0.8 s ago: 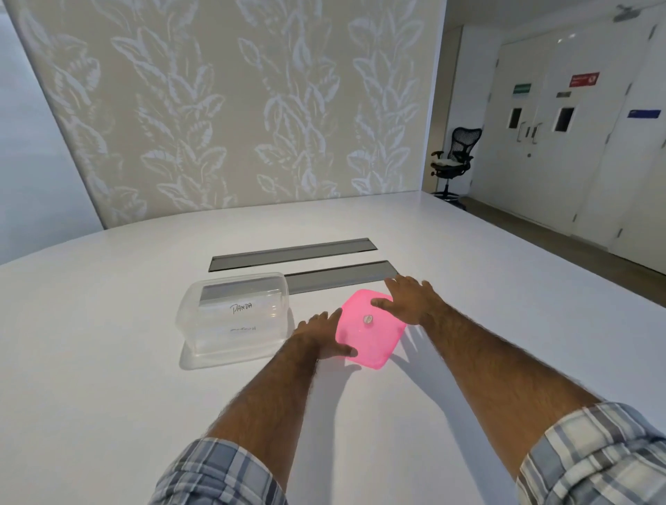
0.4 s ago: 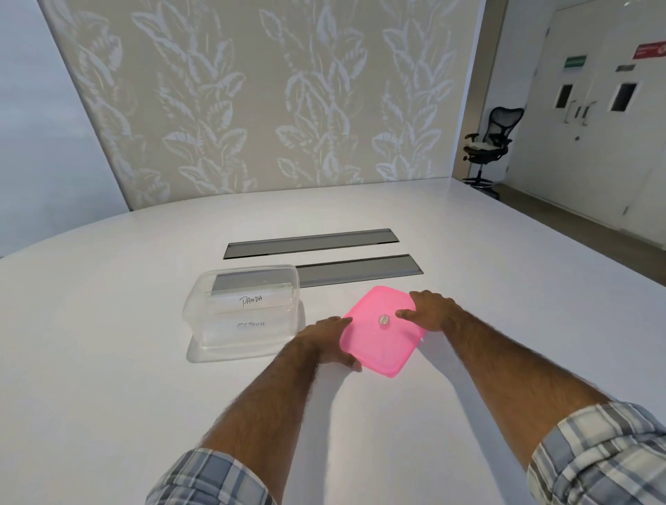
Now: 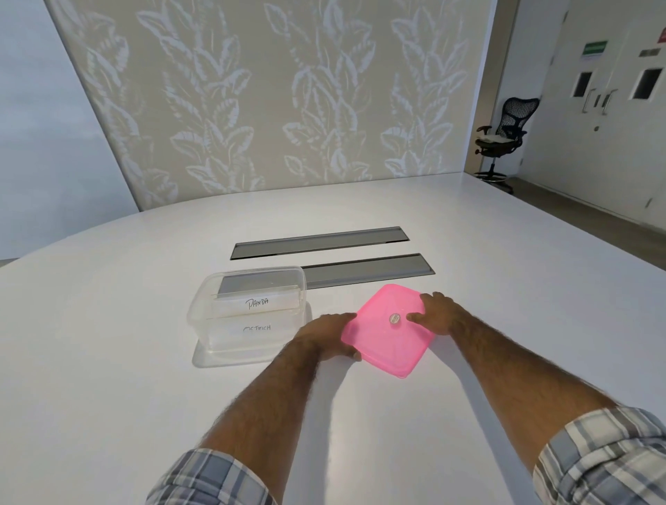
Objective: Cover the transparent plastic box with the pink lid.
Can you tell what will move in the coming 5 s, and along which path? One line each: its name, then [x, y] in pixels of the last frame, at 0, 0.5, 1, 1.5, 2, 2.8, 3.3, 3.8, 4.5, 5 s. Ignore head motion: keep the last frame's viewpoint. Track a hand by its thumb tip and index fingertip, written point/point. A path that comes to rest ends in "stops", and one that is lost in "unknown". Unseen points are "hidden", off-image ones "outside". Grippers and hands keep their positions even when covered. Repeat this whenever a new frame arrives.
pink plastic lid: [391, 328] [395, 324] [392, 315] [336, 279] [259, 262] [237, 290] [243, 292] [246, 291] [249, 293] [251, 294]
left hand: [357, 355]/[355, 322] [357, 343]/[341, 331] [351, 318]/[348, 302] [286, 285]/[288, 259] [195, 264]/[199, 234] [183, 285]/[188, 270] [192, 289]/[195, 276] [194, 287]/[199, 284] [214, 266]/[209, 273] [214, 263]/[211, 272]
right hand: [407, 315]/[424, 303] [410, 313]/[433, 300] [409, 309]/[435, 298] [359, 273]/[387, 280] [290, 264]/[320, 271] [279, 293]/[296, 293] [286, 287]/[295, 292] [282, 275]/[300, 285] [293, 272]/[307, 280] [295, 272]/[300, 271]

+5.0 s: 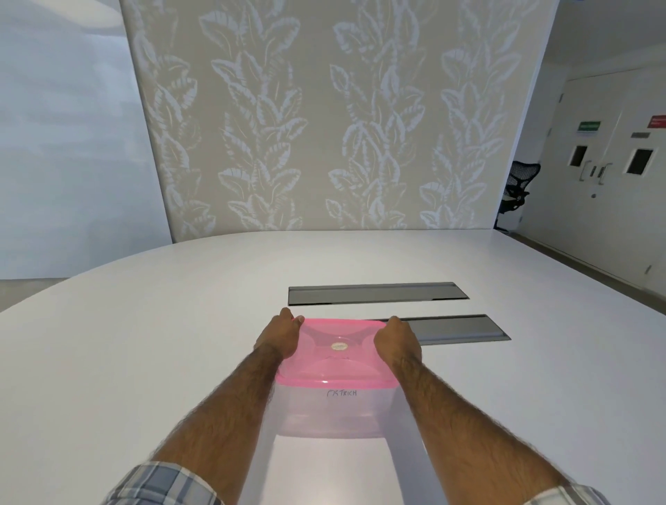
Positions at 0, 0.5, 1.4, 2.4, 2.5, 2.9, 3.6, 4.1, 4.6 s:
left hand: [299, 314]/[291, 323] [293, 312]/[287, 321] [329, 327]/[306, 314] [335, 333]/[312, 311] stops
right hand: [391, 332]/[391, 330] [391, 321]/[391, 323] [375, 308]/[385, 320] [374, 309]/[380, 321] [375, 309]/[381, 318] [360, 306]/[374, 312] [366, 306]/[372, 317] [365, 308]/[374, 316] [353, 319]/[369, 325]

